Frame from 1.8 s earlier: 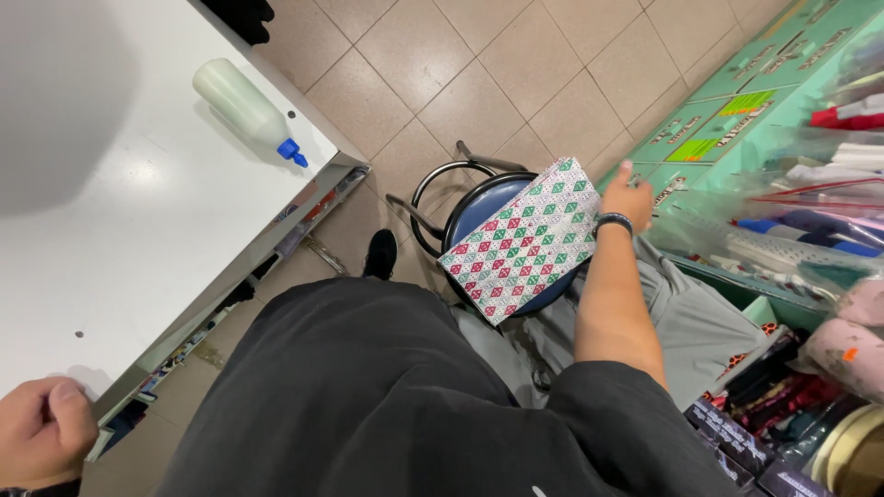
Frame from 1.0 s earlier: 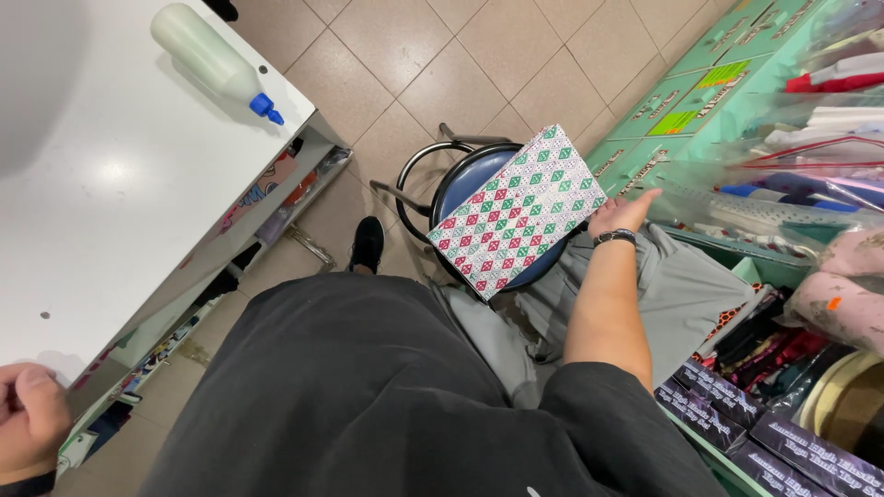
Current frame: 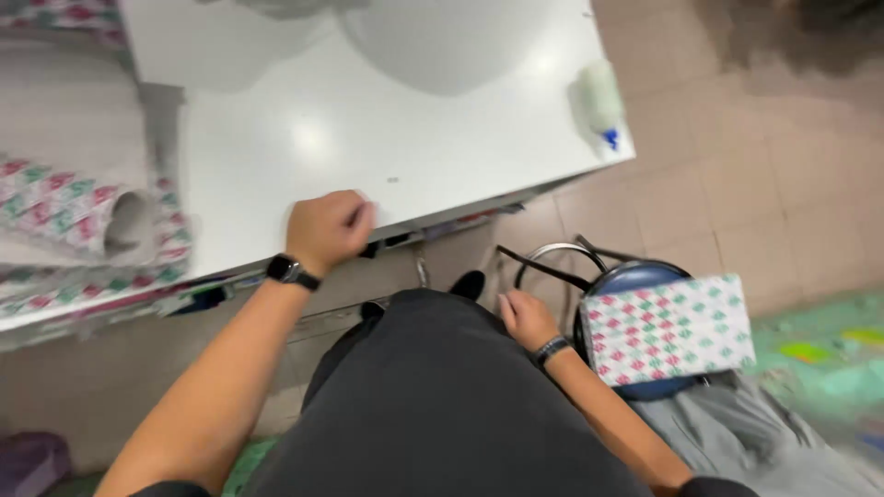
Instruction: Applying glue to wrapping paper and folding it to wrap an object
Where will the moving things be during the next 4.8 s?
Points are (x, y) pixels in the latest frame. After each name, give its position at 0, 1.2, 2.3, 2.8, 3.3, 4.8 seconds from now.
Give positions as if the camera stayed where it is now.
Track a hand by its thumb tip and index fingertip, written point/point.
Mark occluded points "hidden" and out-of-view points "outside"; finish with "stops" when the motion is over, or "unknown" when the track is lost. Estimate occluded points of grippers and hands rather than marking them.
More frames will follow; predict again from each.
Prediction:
single sheet of diamond-patterned wrapping paper: (66, 166) outside outside outside (168, 92) (363, 116)
left hand: (370, 207)/(359, 221) outside outside outside (312, 189)/(307, 183) (12, 213)/outside
right hand: (501, 296)/(505, 304) (412, 334)/(424, 344) (226, 289)/(235, 288) (221, 255)/(232, 261) (376, 108)/(358, 115) (354, 150)/(424, 132)

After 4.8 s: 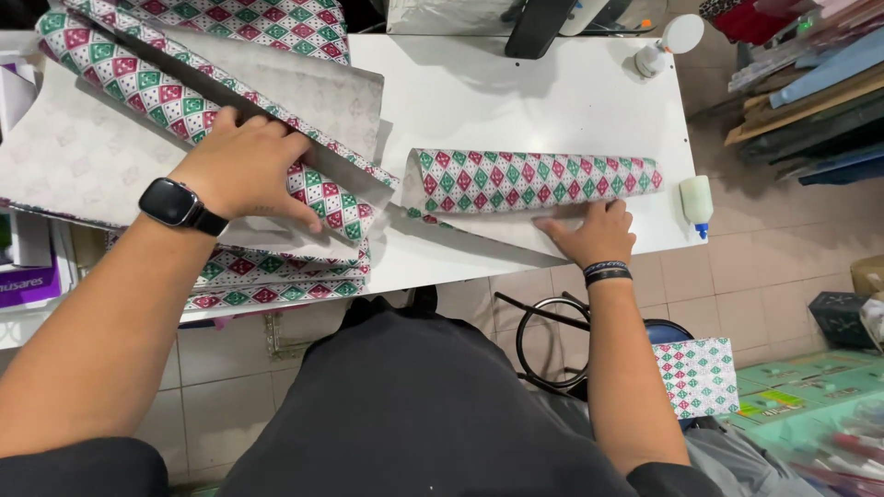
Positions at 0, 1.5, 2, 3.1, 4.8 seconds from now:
white glue bottle with blue nozzle: (696, 203) (696, 203) (696, 203) (654, 44) (648, 98)
single sheet of diamond-patterned wrapping paper: (532, 193) (528, 189) (519, 157) (483, 156) (477, 163)
curled bundle of wrapping paper sheets: (207, 124) (391, 159) stops
left hand: (321, 234)/(300, 159) (570, 187)/(565, 145) (617, 131)/(587, 87) (618, 148)/(591, 89) (615, 161)/(582, 70)
right hand: (540, 220)/(589, 214) (564, 222)/(593, 182) (568, 224)/(577, 195) (640, 41)/(638, 39) (636, 94)/(629, 105)

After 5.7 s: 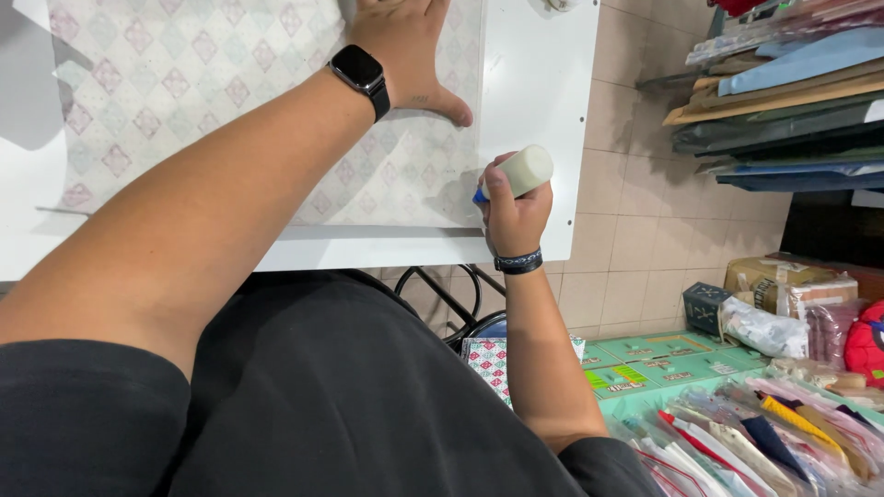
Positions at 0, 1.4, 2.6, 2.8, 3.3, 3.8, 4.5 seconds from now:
white glue bottle with blue nozzle: (517, 173) (585, 186) outside outside outside outside (490, 47)
single sheet of diamond-patterned wrapping paper: (262, 76) (339, 131) (280, 105) (278, 104) (279, 105) (288, 122) (297, 124)
left hand: (473, 128)/outside (485, 154)/(497, 117) (451, 95)/outside (449, 88)/outside (448, 87)/outside (433, 56)/outside (431, 43)/outside
right hand: (492, 168)/(494, 171) (616, 180)/(572, 171) outside outside outside outside (467, 38)/(463, 58)

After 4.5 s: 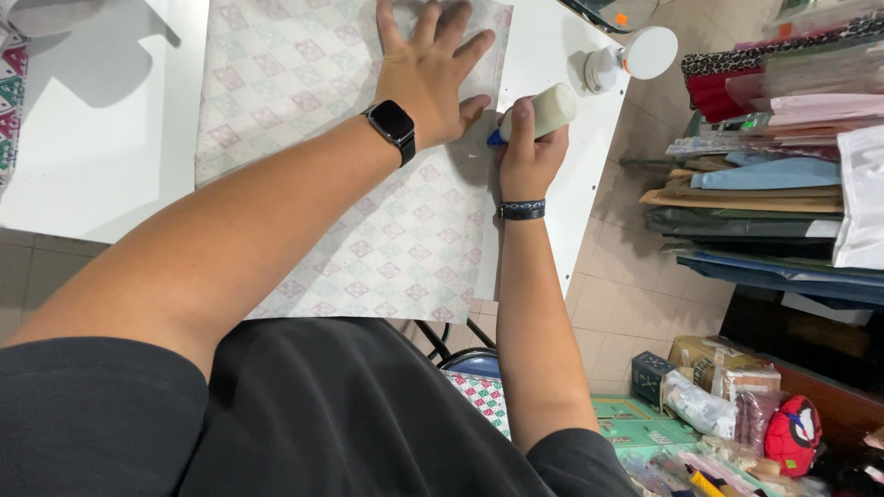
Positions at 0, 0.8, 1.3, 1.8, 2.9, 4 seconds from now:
white glue bottle with blue nozzle: (539, 113) (523, 232) (511, 295) (580, 282) (565, 246) (565, 246)
single sheet of diamond-patterned wrapping paper: (345, 138) (345, 147) (347, 154) (348, 152) (369, 159) (333, 165)
left hand: (488, 97)/(484, 32) (491, 97)/(488, 36) (492, 97)/(466, 63) (500, 129)/(469, 95) (471, 150)/(473, 101) (412, 175)/(393, 193)
right hand: (526, 102)/(516, 118) (506, 227)/(500, 228) (485, 298)/(490, 283) (557, 278)/(552, 276) (403, 317)/(388, 329) (419, 200)/(405, 206)

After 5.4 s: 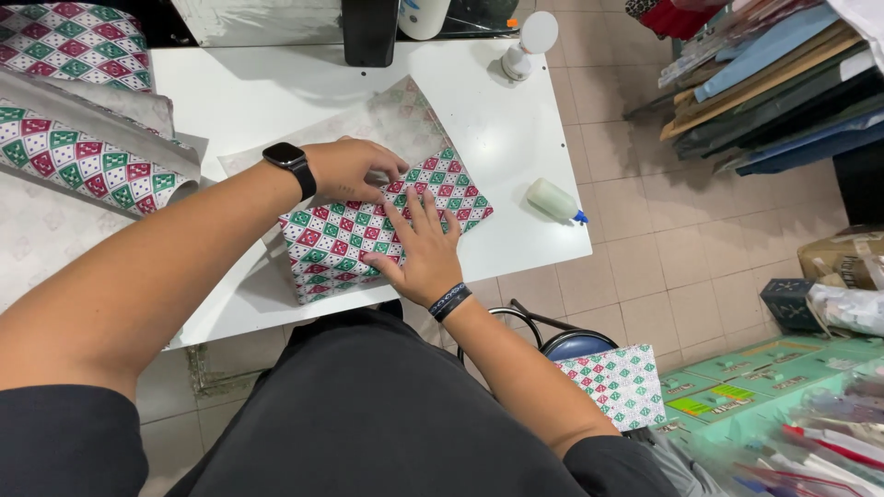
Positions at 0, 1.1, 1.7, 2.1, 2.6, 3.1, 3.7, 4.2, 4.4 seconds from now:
single sheet of diamond-patterned wrapping paper: (373, 193) (371, 186) (368, 185) (360, 174) stops
left hand: (385, 199)/(398, 184) (362, 242)/(406, 187) (385, 200)/(396, 180) (301, 239)/(271, 209) (298, 278)/(290, 268) (355, 259)/(362, 242) (356, 277)/(363, 254) (323, 295)/(335, 285) (311, 300)/(325, 290)
right hand: (363, 259)/(387, 204) (359, 261)/(391, 200) (358, 254)/(392, 198) (373, 233)/(394, 191) (372, 232)/(398, 189) (358, 249)/(400, 188) (376, 262)/(418, 198) (448, 232)/(504, 189) (466, 226)/(517, 188)

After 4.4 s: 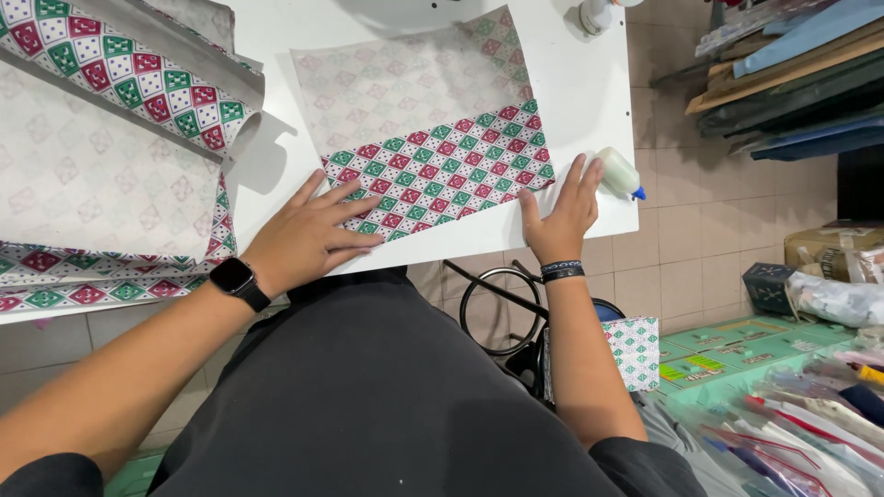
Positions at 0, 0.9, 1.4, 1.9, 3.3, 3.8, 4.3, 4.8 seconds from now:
single sheet of diamond-patterned wrapping paper: (425, 130) (425, 131) (432, 148) (443, 160) (459, 138) (445, 134) (455, 133) (455, 133)
left hand: (369, 253)/(381, 243) (362, 253)/(372, 245) (327, 238)/(344, 237) (387, 173)/(409, 156) (449, 244)/(465, 189) (444, 230)/(453, 214) (445, 228)/(450, 222) (458, 236)/(455, 220)
right hand: (522, 189)/(583, 156) (556, 182)/(568, 164) (595, 213)/(581, 207) (535, 248)/(527, 250) (501, 140)/(543, 92) (465, 192)/(508, 116) (460, 201)/(483, 138) (460, 197)/(474, 143)

